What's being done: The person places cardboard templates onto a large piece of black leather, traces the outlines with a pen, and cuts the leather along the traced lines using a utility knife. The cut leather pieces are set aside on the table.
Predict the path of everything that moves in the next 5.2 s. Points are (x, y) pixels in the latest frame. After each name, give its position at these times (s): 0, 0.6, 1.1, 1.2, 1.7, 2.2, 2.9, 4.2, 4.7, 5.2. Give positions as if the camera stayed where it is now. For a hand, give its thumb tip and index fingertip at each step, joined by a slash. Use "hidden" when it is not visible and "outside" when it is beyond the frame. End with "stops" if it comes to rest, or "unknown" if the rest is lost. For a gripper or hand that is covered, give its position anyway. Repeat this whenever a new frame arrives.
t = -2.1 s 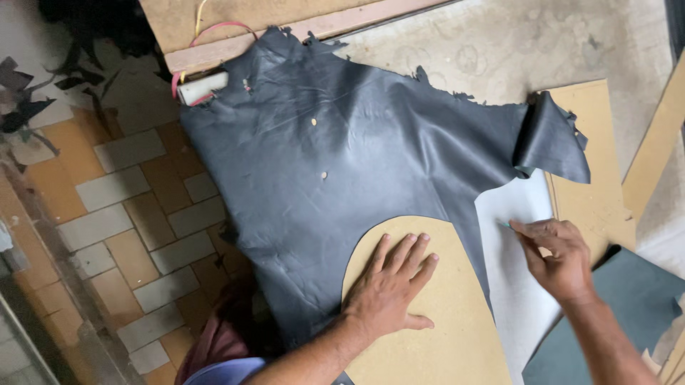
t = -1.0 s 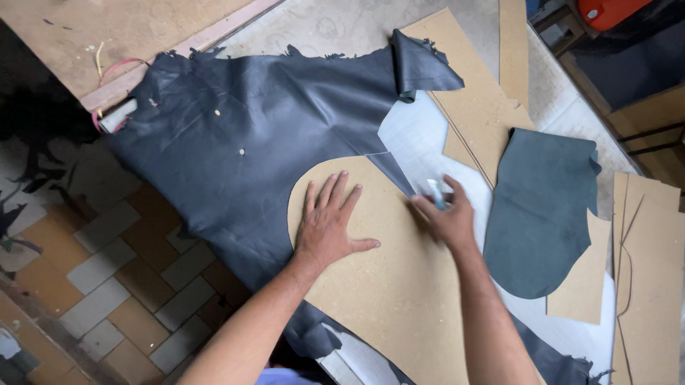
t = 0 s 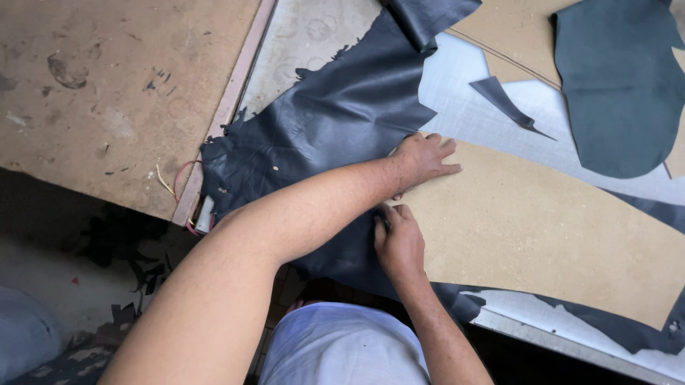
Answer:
teal utility knife: (382, 217) hidden hidden hidden (534, 297) (568, 327) (606, 362) hidden (647, 281) outside
thin curved leather strip: hidden hidden hidden hidden hidden (582, 321) (562, 319) hidden hidden hidden
left hand: (397, 192)/(460, 169) (402, 191)/(459, 170) (421, 252)/(473, 182) (420, 254)/(482, 186) (417, 252)/(479, 186) (420, 258)/(472, 189) (414, 252)/(449, 179) (588, 297)/(599, 238) (624, 300)/(650, 234) (628, 299)/(652, 233)
right hand: (379, 220)/(381, 204) (436, 295)/(431, 276) (449, 312)/(439, 284) (456, 307)/(441, 282) (484, 302)/(466, 281) (663, 343)/(639, 322) (600, 362)/(600, 354) outside (643, 286)/(648, 277) outside

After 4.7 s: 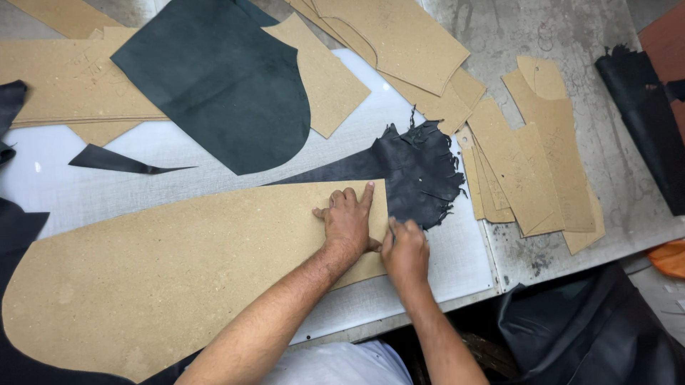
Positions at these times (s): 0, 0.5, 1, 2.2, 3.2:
teal utility knife: (392, 225) (476, 202) (493, 159) (419, 221) hidden
large cardboard sleeve template: (198, 267) (198, 267) (221, 290) (208, 274) (213, 272)
ragged leather offcut with pointed tail: (415, 171) (415, 173) (479, 142) (484, 166) (484, 166)
left hand: (380, 254)/(368, 185) (381, 251)/(366, 183) (233, 259)/(209, 230) (256, 258)/(221, 200) (257, 257)/(222, 200)
right hand: (390, 232)/(392, 220) (441, 205)/(471, 190) (471, 155)/(471, 152) (394, 219)/(410, 204) (312, 182)/(298, 179)

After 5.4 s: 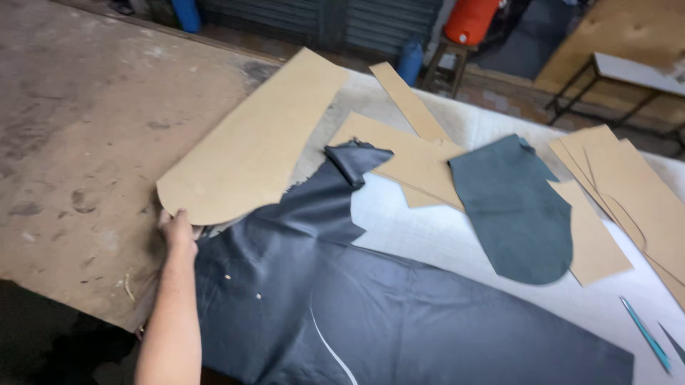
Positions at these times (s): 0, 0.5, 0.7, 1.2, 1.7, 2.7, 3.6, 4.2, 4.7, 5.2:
teal utility knife: (644, 333) (644, 333) (644, 333) (644, 333) (638, 336) (489, 346) outside (523, 366) outside outside
large cardboard sleeve template: (252, 144) (299, 227) (299, 227) (299, 227) (299, 227) (299, 227) (299, 227) (299, 227) hidden hidden
large black leather hide: (262, 283) (262, 283) (262, 283) (262, 283) (292, 290) (297, 300) outside stops
black leather sleeve piece: (460, 326) (482, 345) (485, 347) (481, 332) (466, 327) stops
left hand: (185, 196)/(175, 185) (310, 275)/(306, 268) (371, 295)/(354, 285) (369, 257)/(354, 253) outside outside (462, 356)/(466, 333) outside outside outside
right hand: (579, 354)/(621, 365) (641, 384)/outside outside outside (638, 361)/(651, 347) (474, 345)/(464, 329) outside (510, 372)/(501, 351) (511, 377)/(497, 357) outside

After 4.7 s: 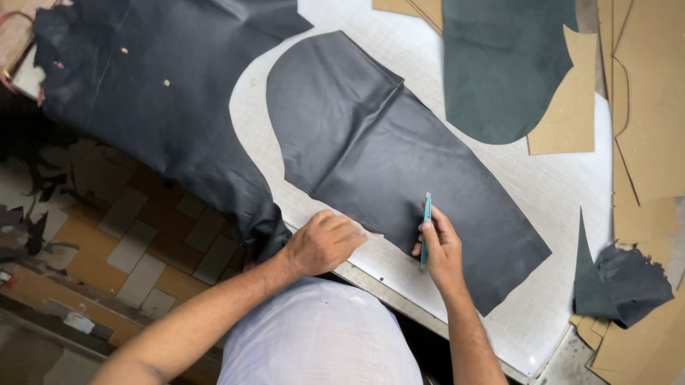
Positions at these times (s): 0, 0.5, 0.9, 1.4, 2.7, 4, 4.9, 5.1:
teal utility knife: (426, 227) (382, 230) (370, 231) (370, 232) (382, 233) (551, 221) (605, 223) (605, 223)
black leather sleeve piece: (401, 171) (401, 171) (401, 171) (401, 171) (401, 171) (401, 171) (402, 164) (459, 206)
dark green leather sleeve piece: (503, 64) (503, 64) (503, 64) (503, 64) (503, 64) (503, 64) (497, 39) (386, 86)
left hand: (361, 249)/(368, 231) (360, 255)/(361, 230) (344, 242)/(345, 237) (343, 241)/(345, 237) (360, 228)/(355, 218) (359, 257)/(371, 251) (275, 58)/(266, 40) (251, 43)/(257, 32)
right hand: (426, 222)/(423, 204) (390, 238)/(381, 220) (388, 242)/(372, 228) (387, 245)/(373, 229) (394, 239)/(387, 222) (544, 226)/(552, 216) (445, 136)/(454, 125) (349, 147)/(360, 106)

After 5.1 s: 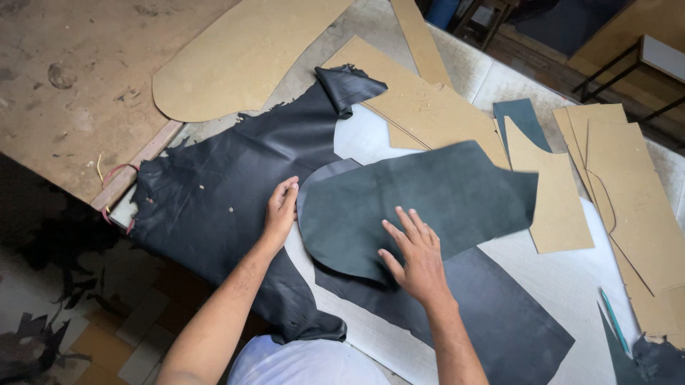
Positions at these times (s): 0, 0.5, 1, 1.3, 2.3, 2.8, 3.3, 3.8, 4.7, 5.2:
teal utility knife: (615, 322) (615, 322) (615, 322) (615, 322) (615, 322) (615, 322) (615, 322) outside (664, 338) (568, 351)
black leather sleeve piece: (482, 305) (503, 297) (328, 167) (318, 172) hidden hidden hidden hidden hidden hidden
dark green leather sleeve piece: (407, 209) (395, 271) (414, 275) (413, 271) (493, 284) (172, 139) hidden hidden (283, 195) (283, 195)
ragged leather offcut with pointed tail: (653, 364) (653, 364) (653, 364) (653, 364) (653, 364) (653, 364) (653, 364) outside (561, 291) (456, 287)
left hand: (299, 180)/(302, 171) (319, 206)/(309, 191) (321, 201)/(307, 192) (320, 190)/(303, 186) (466, 276)/(469, 248) (155, 158)/(119, 149) (299, 220)/(292, 201) (466, 364)/(482, 364) (540, 262)/(524, 224) (424, 314)/(415, 278)
right hand: (381, 258)/(387, 225) (435, 334)/(465, 313) (521, 381)/(536, 371) (516, 379)/(534, 373) unknown

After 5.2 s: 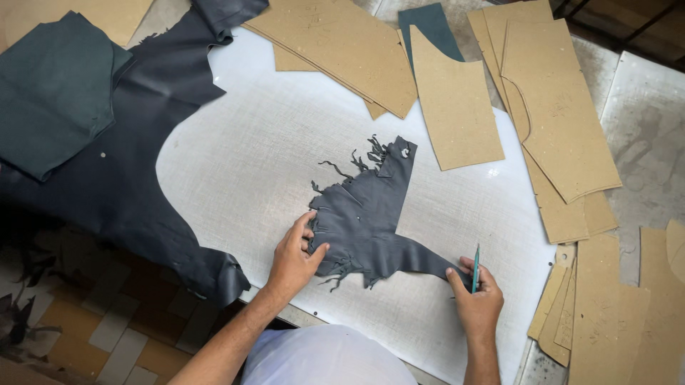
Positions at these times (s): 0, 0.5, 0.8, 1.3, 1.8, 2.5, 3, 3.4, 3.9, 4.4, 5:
teal utility knife: (475, 271) (455, 281) (484, 286) outside (582, 350) (401, 270) (407, 294) (396, 248) (339, 185) (333, 218) (367, 268)
small rectangular cardboard template: hidden hidden hidden hidden (577, 305) (359, 254) (360, 250) (358, 248) (363, 254) stops
narrow tapered cardboard template: (597, 310) (597, 310) (597, 310) (644, 319) (602, 303) stops
left hand: (324, 248)/(314, 212) (347, 256)/(348, 222) (350, 280)/(350, 231) (333, 298)/(338, 264) (334, 294)/(338, 261) (333, 276)/(337, 258) (337, 288)/(342, 256) (348, 294)/(341, 251) (365, 311)/(341, 257) (362, 318)/(342, 259) (346, 250)/(345, 247)
right hand: (451, 274)/(462, 263) (440, 282)/(447, 282) (475, 287)/(479, 280) (584, 368)/(644, 384) (560, 335)/(592, 352) (388, 265)/(396, 257) (392, 286)/(395, 281) (394, 259)/(396, 242) (336, 236)/(315, 232) (346, 226)/(337, 215) (375, 278)/(374, 262)

